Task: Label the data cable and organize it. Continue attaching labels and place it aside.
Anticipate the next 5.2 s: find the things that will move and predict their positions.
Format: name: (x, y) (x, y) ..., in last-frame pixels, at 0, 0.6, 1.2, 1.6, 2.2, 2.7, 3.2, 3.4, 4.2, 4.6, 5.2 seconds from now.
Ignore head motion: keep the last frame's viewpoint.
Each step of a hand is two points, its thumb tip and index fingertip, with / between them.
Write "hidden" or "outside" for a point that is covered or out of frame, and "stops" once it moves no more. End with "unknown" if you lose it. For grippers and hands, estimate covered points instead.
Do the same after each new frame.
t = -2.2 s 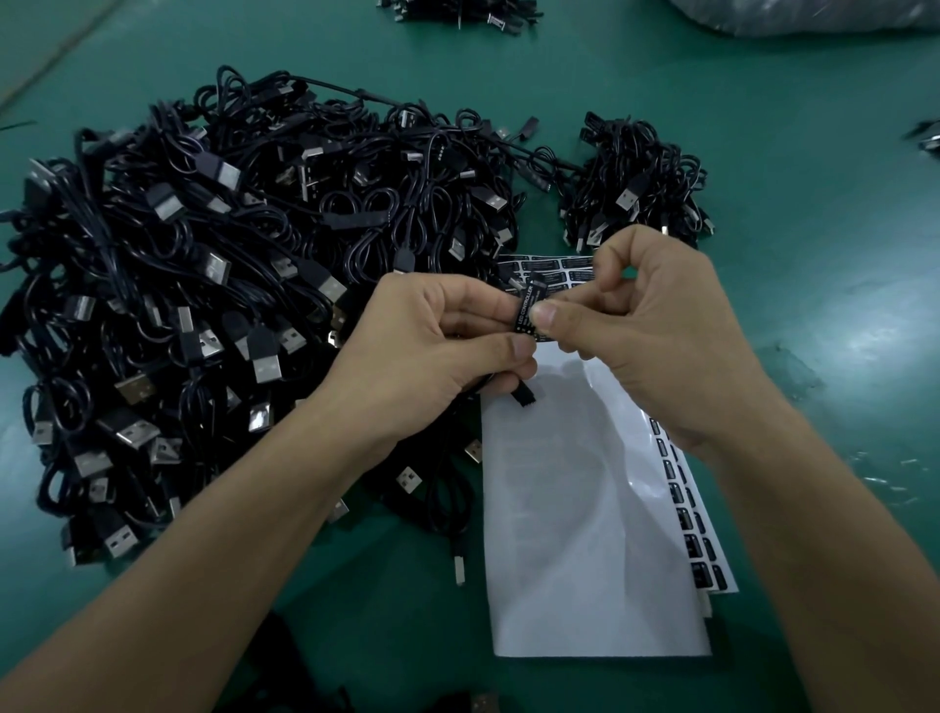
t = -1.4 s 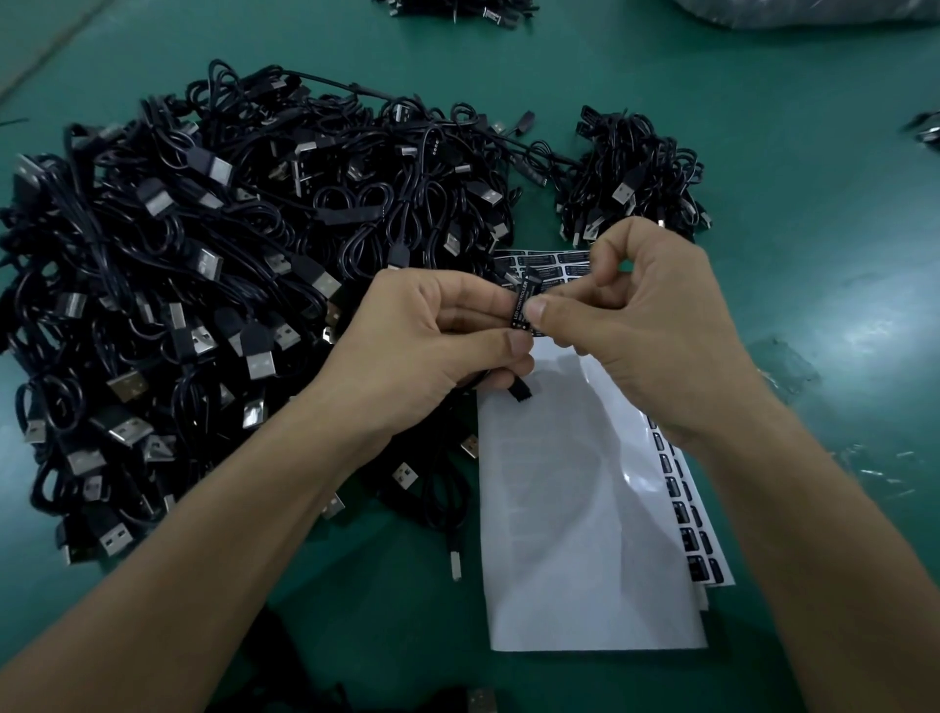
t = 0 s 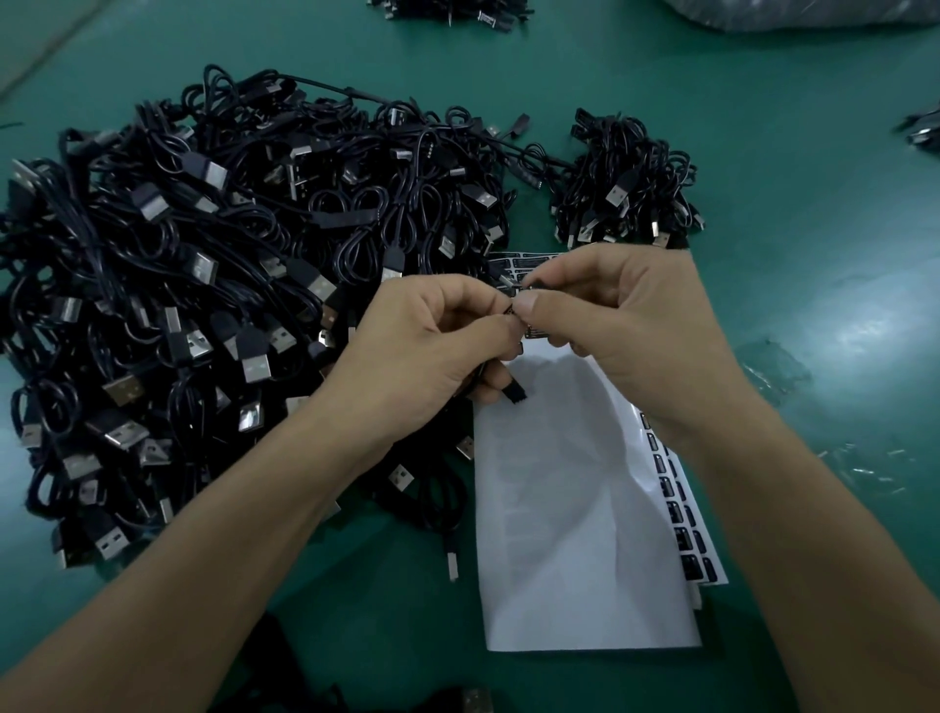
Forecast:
black USB data cable: (473, 376) (470, 378) (490, 331) (499, 325) (477, 377) (413, 333) (488, 362) (582, 338) (631, 142) (638, 120) (638, 120)
black USB data cable: hidden hidden hidden hidden hidden hidden hidden hidden (369, 216) (369, 216) (376, 189)
small black label: (520, 298) (518, 297) (530, 289) (527, 287) (502, 295) (426, 246) (337, 189) (390, 189) hidden hidden hidden
left hand: (516, 330)/(520, 337) (510, 317)/(514, 333) (502, 303)/(523, 286) (509, 318)/(517, 321) (528, 317)/(500, 346) (396, 181)/(402, 218) (329, 156)/(339, 181) (297, 124)/(382, 174) (466, 262)/(476, 299) (498, 330)/(476, 361) (498, 332)/(478, 360)
right hand: (513, 294)/(524, 290) (544, 274)/(518, 251) (530, 318)/(535, 271) (533, 294)/(547, 249) (515, 273)/(504, 257) (396, 371)/(418, 335) (454, 319)/(459, 352) (539, 294)/(532, 298) (625, 106)/(635, 151) (455, 133)/(446, 150) (356, 193)/(358, 198)

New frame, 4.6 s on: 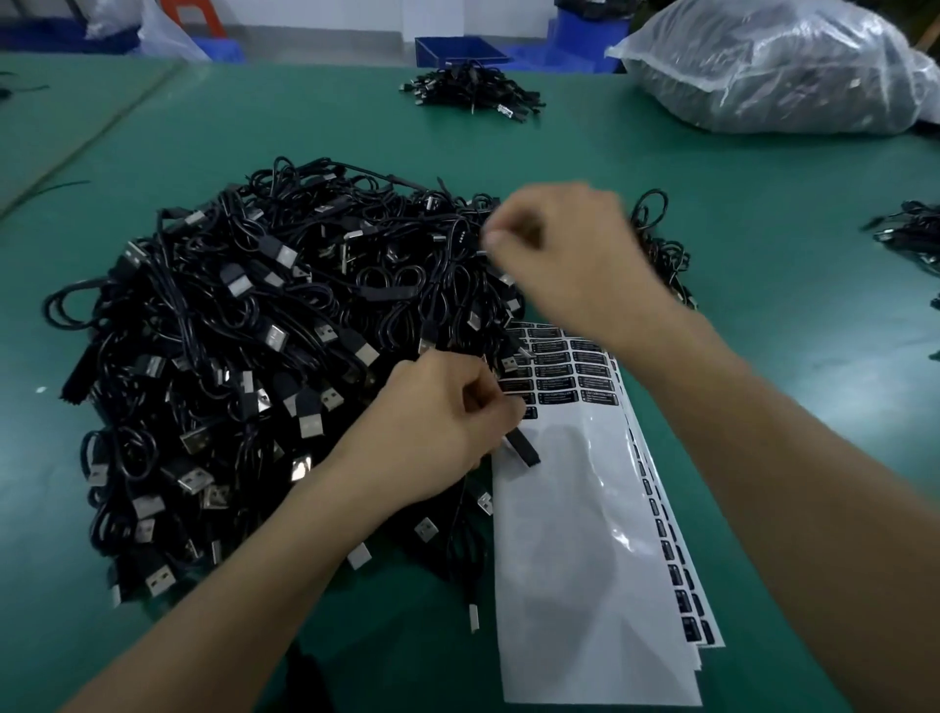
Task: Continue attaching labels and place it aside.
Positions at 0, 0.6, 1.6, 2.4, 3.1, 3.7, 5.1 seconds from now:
black USB data cable: (411, 297) (421, 273) (515, 374) (513, 385) (511, 411) (511, 420) (477, 362)
small black label: hidden hidden hidden hidden hidden (524, 415) (508, 368)
left hand: (519, 398)/(499, 425) (519, 400)/(501, 424) (524, 367)/(523, 410) (515, 387)/(536, 352) (538, 410)/(538, 414) (561, 414)/(531, 429) (496, 354)/(491, 382)
right hand: (490, 231)/(480, 243) (402, 274)/(405, 279) (555, 376)/(562, 338) (560, 379)/(561, 369) (549, 425)/(556, 382) (552, 411)/(555, 383) (545, 418)/(593, 369)

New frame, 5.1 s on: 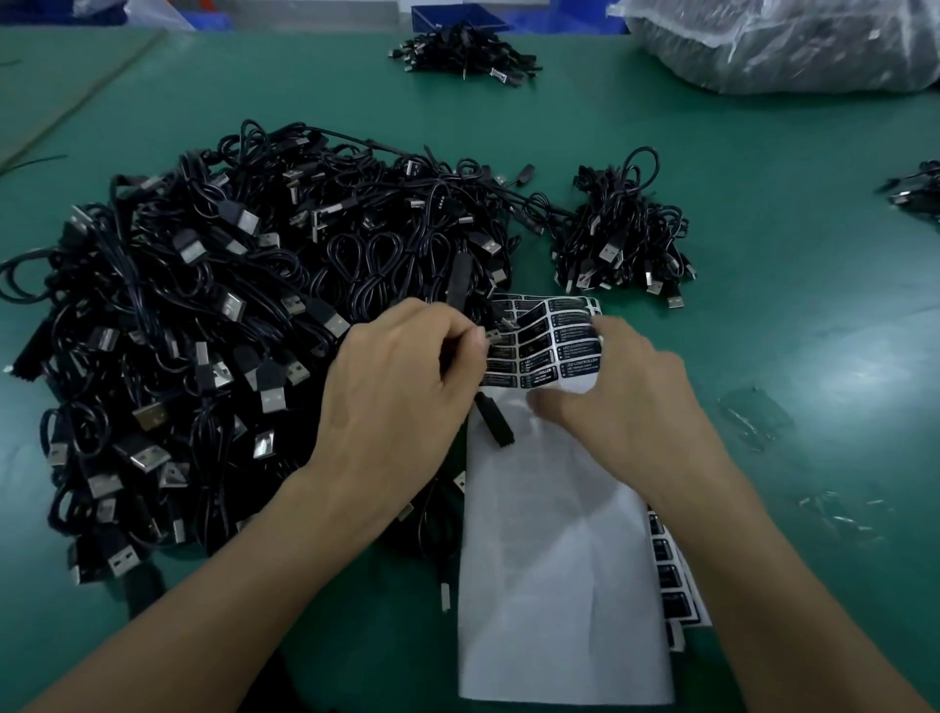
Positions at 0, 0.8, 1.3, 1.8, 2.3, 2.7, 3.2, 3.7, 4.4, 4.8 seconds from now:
black USB data cable: (452, 331) (455, 338) (460, 336) (460, 286) (497, 342) (505, 340) (487, 343) (490, 330) (502, 346) (485, 359)
small black label: (486, 338) (497, 357) (499, 348) (519, 327) hidden hidden hidden (531, 317) (512, 315) (502, 311)
left hand: (473, 323)/(469, 353) (490, 323)/(494, 347) (492, 332)/(496, 345) (477, 319)/(493, 301) (491, 339)/(526, 314) (472, 345)/(503, 301) (516, 331)/(515, 347) (469, 336)/(498, 329) (495, 324)/(507, 340) (476, 296)/(494, 322)
right hand: (529, 391)/(581, 340) (508, 354)/(501, 335) (499, 358)/(487, 369) (533, 327)/(521, 327) (557, 292)/(552, 307) (543, 291)/(529, 336) (527, 320)/(526, 309) (523, 333)/(538, 297) (507, 357)/(523, 303) (487, 356)/(503, 356)

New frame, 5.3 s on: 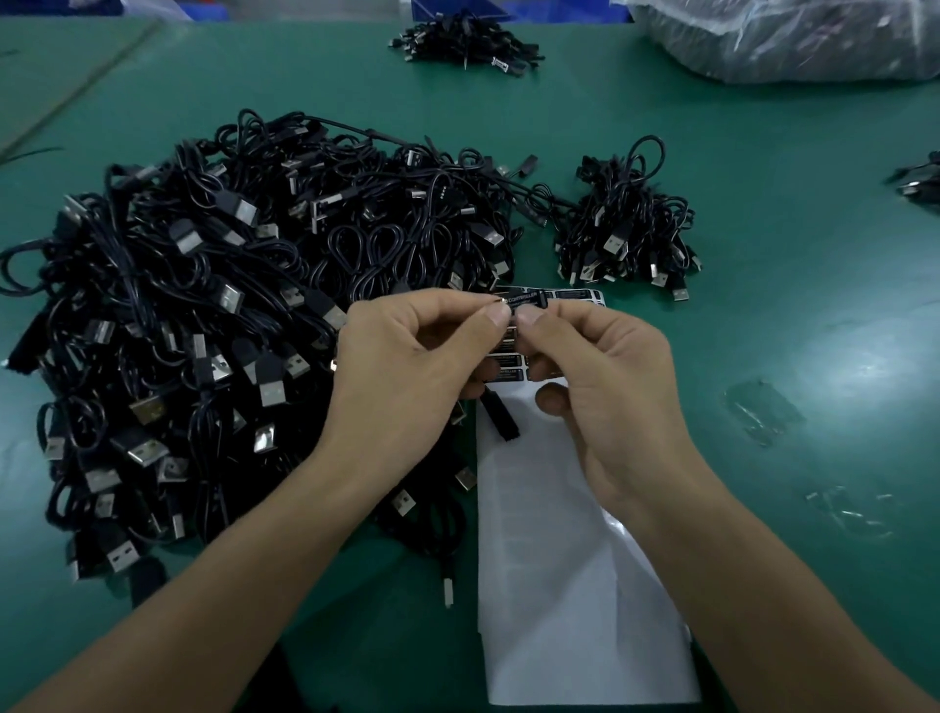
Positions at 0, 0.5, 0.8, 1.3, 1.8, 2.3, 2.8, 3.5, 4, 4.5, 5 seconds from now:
black USB data cable: (492, 353) (500, 344) (493, 341) (497, 346) (492, 340) (493, 342) (495, 340) (495, 340) (494, 339) (493, 339) (505, 333)
small black label: (521, 301) (532, 296) (524, 310) (520, 327) (513, 325) (511, 329) (510, 328) (511, 329) (510, 328) (509, 327) (514, 320)
left hand: (499, 310)/(513, 307) (525, 350)/(505, 274) (512, 352)/(504, 307) (521, 368)/(507, 333) (515, 358)/(512, 330) (511, 361)/(503, 330) (517, 360)/(510, 332) (519, 360)/(513, 332) (519, 355)/(514, 331) (519, 352)/(511, 330) (505, 334)/(505, 333)
right hand: (515, 311)/(516, 338) (547, 299)/(530, 319) (540, 303)/(530, 326) (533, 314)/(532, 340) (528, 313)/(519, 343) (525, 313)/(519, 345) (521, 314)/(520, 348) (523, 312)/(520, 341) (522, 311)/(515, 339) (521, 312)/(515, 342) (510, 320)/(518, 342)

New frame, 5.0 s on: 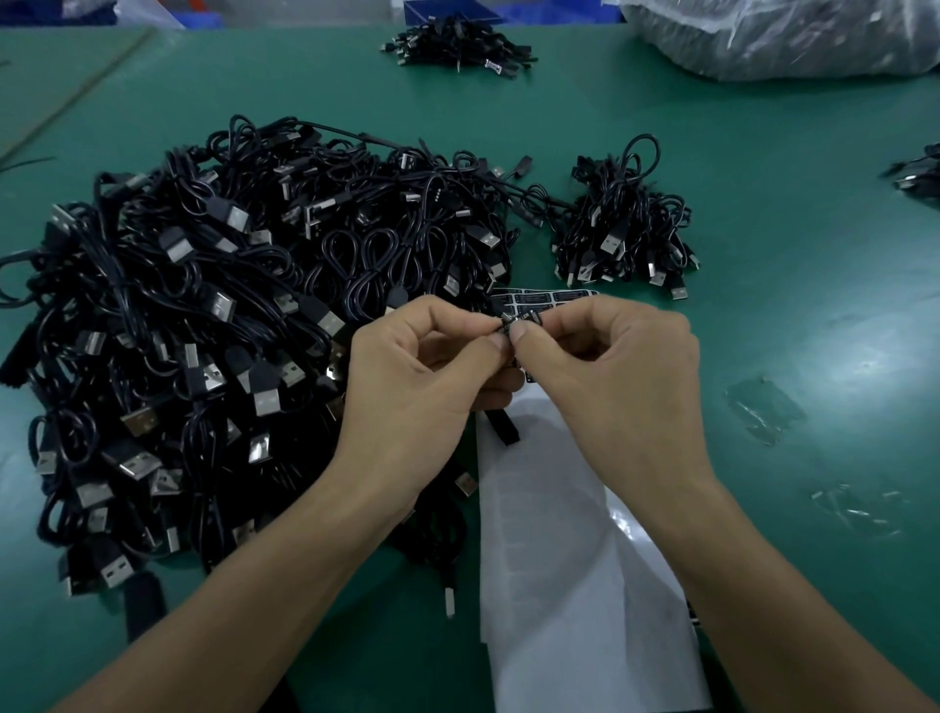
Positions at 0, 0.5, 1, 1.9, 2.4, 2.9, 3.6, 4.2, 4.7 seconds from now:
black USB data cable: (504, 335) (510, 338) (508, 338) (513, 345) (520, 350) (512, 351) (435, 350) (418, 384) (489, 370)
small black label: (513, 322) (520, 323) (515, 321) (522, 321) (523, 329) (518, 337) (415, 229) hidden hidden
left hand: (504, 336)/(504, 335) (501, 336)/(521, 322) (492, 335)/(512, 320) (501, 338)/(517, 325) (513, 329)/(514, 353) (499, 339)/(527, 339) (410, 253)/(423, 288) (384, 238)/(380, 266) (317, 188)/(354, 247)
right hand: (508, 322)/(517, 344) (508, 324)/(520, 341) (503, 319)/(543, 325) (510, 325)/(521, 319) (535, 303)/(504, 348) (521, 318)/(520, 325) (424, 410)/(443, 363) (393, 426)/(393, 375) (519, 305)/(464, 343)

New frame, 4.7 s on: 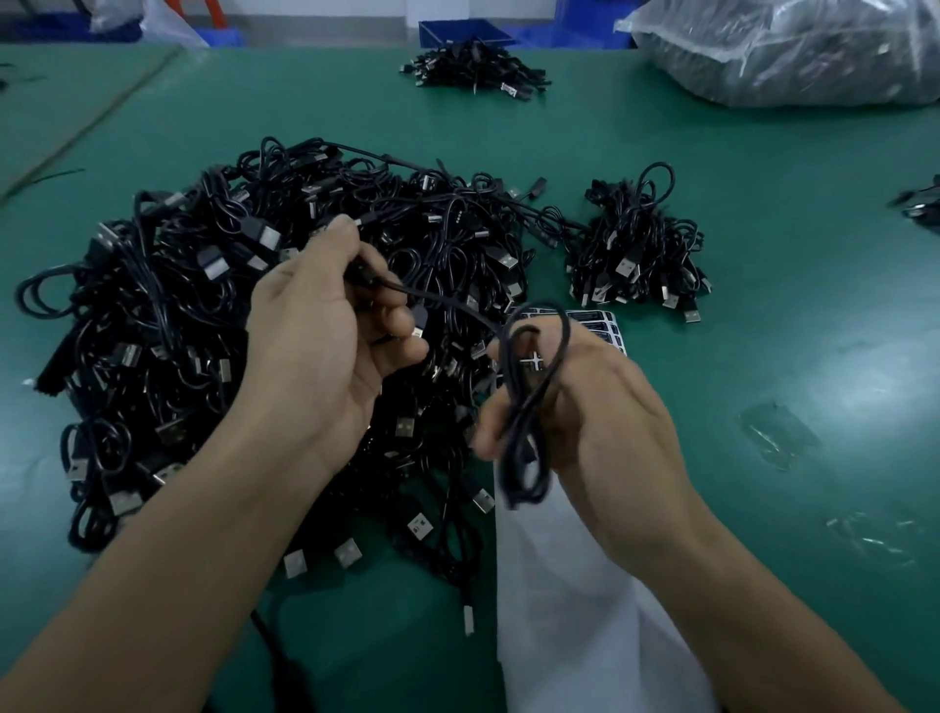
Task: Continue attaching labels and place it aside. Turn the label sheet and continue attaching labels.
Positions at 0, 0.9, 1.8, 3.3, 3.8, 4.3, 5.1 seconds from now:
black USB data cable: (521, 397) (712, 181) (676, 237) (671, 249) stops
black USB data cable: hidden hidden hidden (414, 316) (410, 271) (389, 322) (489, 360)
left hand: (350, 213)/(385, 270) (419, 265)/(435, 280) (399, 261)/(412, 270) (438, 336)/(419, 269) (366, 218)/(429, 274) (447, 239)/(461, 271) (493, 348)/(534, 376)
right hand: (541, 329)/(488, 365) (731, 105)/(705, 126) (669, 226)/(669, 210) (402, 280)/(437, 300) (414, 284)/(424, 297) (550, 314)/(553, 342) (640, 307)/(633, 328)

